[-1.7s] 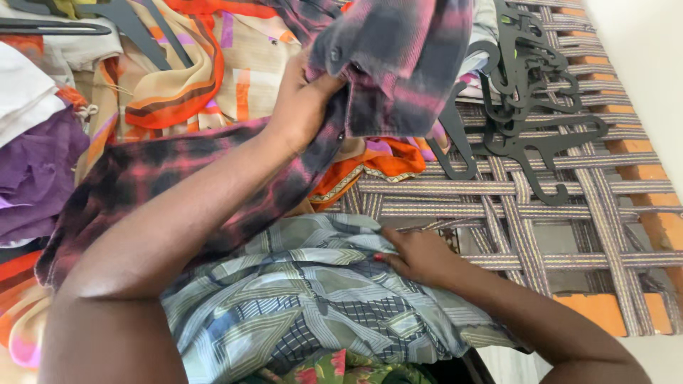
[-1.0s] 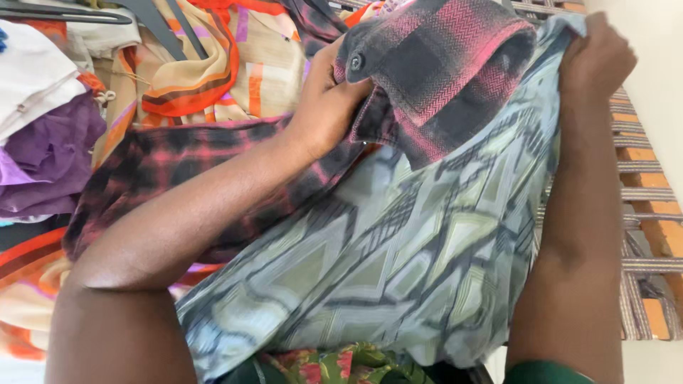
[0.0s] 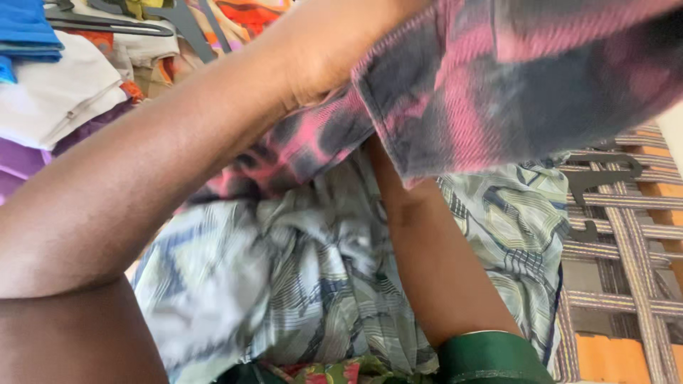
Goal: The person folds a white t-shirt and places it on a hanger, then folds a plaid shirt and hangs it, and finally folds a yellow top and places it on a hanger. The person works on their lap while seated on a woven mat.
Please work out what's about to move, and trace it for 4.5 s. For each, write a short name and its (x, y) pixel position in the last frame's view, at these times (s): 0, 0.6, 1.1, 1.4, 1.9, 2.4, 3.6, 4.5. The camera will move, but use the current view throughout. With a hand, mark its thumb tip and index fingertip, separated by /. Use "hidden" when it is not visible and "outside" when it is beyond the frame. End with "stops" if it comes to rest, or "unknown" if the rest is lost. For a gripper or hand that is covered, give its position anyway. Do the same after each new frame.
red and black plaid shirt: (416, 112) (345, 194) (314, 195) (325, 190) (330, 195) (328, 194) (341, 209) (329, 201)
blue-grey geometric patterned cloth: (352, 267) (344, 259) (336, 262) (368, 277) stops
left hand: (418, 32)/outside (281, 263)/(287, 230) (133, 240)/(127, 212) (191, 190)/(175, 170) (257, 135)/(259, 104) (287, 149)/(297, 128) (354, 79)/(381, 60) (237, 67)/(250, 52)
right hand: (341, 145)/(315, 127) (445, 166)/(434, 137) (386, 246)/(373, 200) (404, 219)/(394, 186) (435, 216)/(450, 210) (444, 251)/(444, 223) (445, 204)/(455, 200) (428, 215)/(430, 205)

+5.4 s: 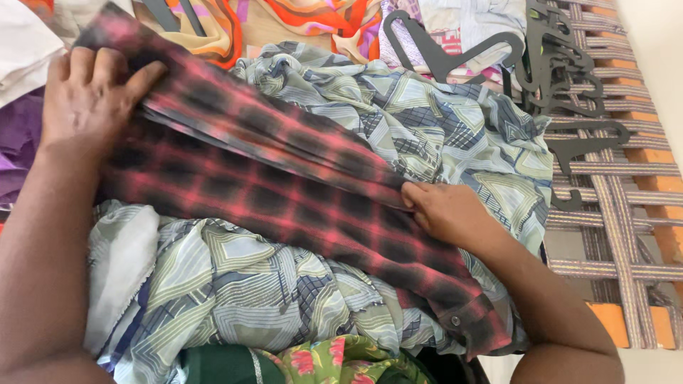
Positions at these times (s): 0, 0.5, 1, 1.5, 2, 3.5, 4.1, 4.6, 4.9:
red and black plaid shirt: (293, 181) (304, 186) (309, 170) (302, 167) (309, 167) (305, 172) (288, 166) (271, 166) (275, 166)
left hand: (121, 95)/(151, 71) (141, 140)/(154, 94) (215, 152)/(226, 103) (151, 115)/(159, 86) (185, 129)/(181, 110) (280, 207)/(300, 171) (230, 106)/(274, 119) (262, 141)/(282, 126) (271, 163)/(270, 111)
right hand: (416, 211)/(414, 201) (421, 206)/(423, 176) (456, 152)/(460, 133) (452, 164)/(454, 159) (435, 177)/(437, 150) (482, 209)/(488, 207) (401, 125)/(392, 129) (373, 155)/(365, 124) (369, 148)/(360, 130)

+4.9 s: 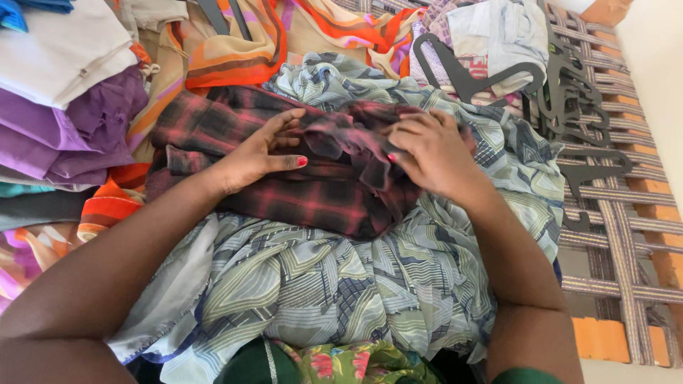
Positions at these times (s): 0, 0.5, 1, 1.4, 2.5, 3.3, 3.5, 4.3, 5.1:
red and black plaid shirt: (304, 165) (297, 164) (254, 131) (250, 142) stops
black plastic hanger: (466, 84) (466, 84) (466, 84) (466, 84) (466, 84) (471, 88) (472, 78) (572, 45) (649, 117)
left hand: (300, 161)/(301, 111) (293, 136)/(307, 126) (173, 70)/(156, 32) (147, 87)/(110, 52) (301, 167)/(312, 123) (320, 191)/(339, 151) (318, 205)/(338, 166) stops
right hand: (397, 156)/(391, 138) (310, 129)/(311, 76) (391, 146)/(404, 123) (355, 178)/(343, 157) (460, 131)/(469, 122) (500, 157)/(504, 147) (505, 152)/(511, 142) (580, 86)/(572, 78) (601, 99)/(600, 101)

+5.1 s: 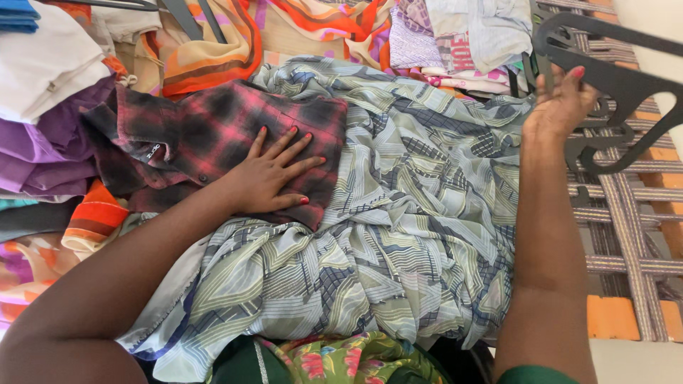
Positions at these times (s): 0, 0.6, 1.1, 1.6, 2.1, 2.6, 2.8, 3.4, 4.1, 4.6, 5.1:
red and black plaid shirt: (222, 147) (222, 147) (209, 151) (202, 143) (198, 134) (214, 148) (205, 148) (200, 147) (195, 144) (198, 137) (211, 141)
black plastic hanger: (619, 80) (371, 88) (351, 93) (376, 68) (320, 113) (337, 116) (332, 107) (304, 108) (314, 110) (329, 107) (334, 110)
left hand: (305, 202)/(321, 159) (304, 202)/(319, 158) (325, 163)/(314, 129) (288, 123)/(291, 93) (283, 104)/(278, 66) (319, 152)/(325, 120) (311, 149)/(311, 103) (311, 154)/(313, 106) (304, 166)/(290, 121) (302, 177)/(302, 144) (320, 184)/(328, 159)
right hand: (577, 67)/(577, 70) (389, 131)/(389, 132) (365, 146)/(370, 139) (393, 131)/(395, 117) (341, 192)/(343, 160) (336, 188)/(332, 177) (335, 190)/(334, 185) (326, 199)/(326, 159) (335, 177)/(332, 152) (346, 162)/(342, 145) (348, 164)/(344, 150)

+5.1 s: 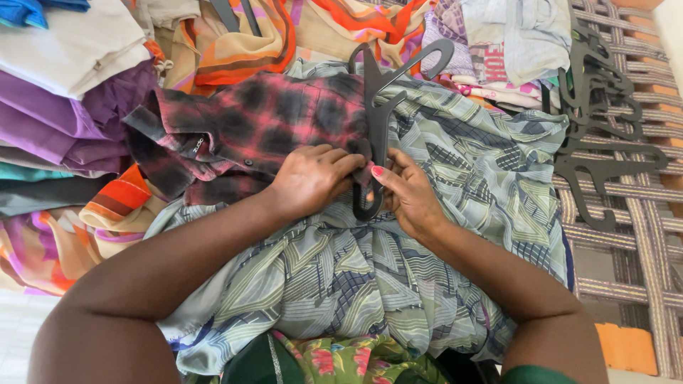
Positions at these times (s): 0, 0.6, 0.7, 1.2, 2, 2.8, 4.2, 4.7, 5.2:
red and black plaid shirt: (254, 135) (250, 137) (252, 138) (258, 142) (256, 139) (250, 137) (269, 111) (298, 89) (278, 116)
black plastic hanger: (376, 115) (345, 120) (346, 121) (356, 144) (341, 113) (305, 96) (265, 92) (226, 49) (291, 82)
left hand: (348, 186)/(358, 162) (339, 148)/(322, 145) (342, 157)/(326, 140) (352, 189)/(338, 184) (328, 156)/(313, 153) (307, 113)/(308, 124) (284, 123)/(278, 136) (235, 80)/(234, 76) (285, 122)/(272, 114)
right hand: (378, 169)/(373, 154) (348, 209)/(333, 184) (351, 204)/(335, 190) (361, 172)/(366, 189) (371, 154)/(370, 169) (320, 100)/(344, 110) (323, 117)/(317, 115) (360, 101)/(350, 104) (350, 103)/(363, 46)

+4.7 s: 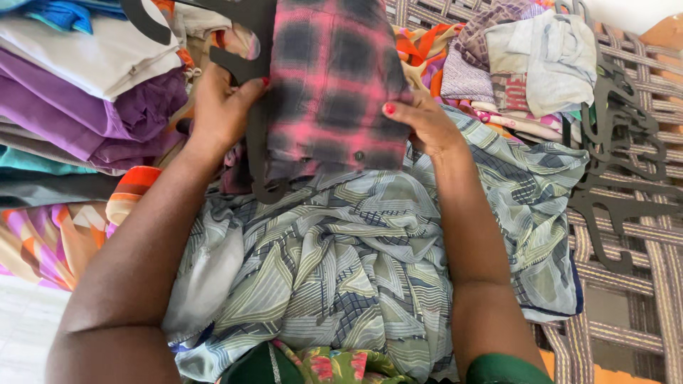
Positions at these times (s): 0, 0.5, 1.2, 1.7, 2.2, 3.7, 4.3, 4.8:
red and black plaid shirt: (320, 96) (300, 122) (355, 115) (314, 77) (304, 68) outside outside outside
black plastic hanger: (254, 53) (316, 90) (361, 50) (281, 33) (275, 28) hidden outside outside
left hand: (260, 84)/(259, 79) (307, 128)/(294, 120) (297, 109)/(289, 93) (254, 76)/(247, 61) (239, 71)/(233, 57) outside outside outside
right hand: (380, 113)/(370, 115) (371, 113)/(388, 59) (412, 78)/(436, 56) (324, 146)/(316, 115) (343, 116)/(342, 98) (360, 110)/(352, 123) (354, 112)/(348, 125) (352, 116)/(346, 126)

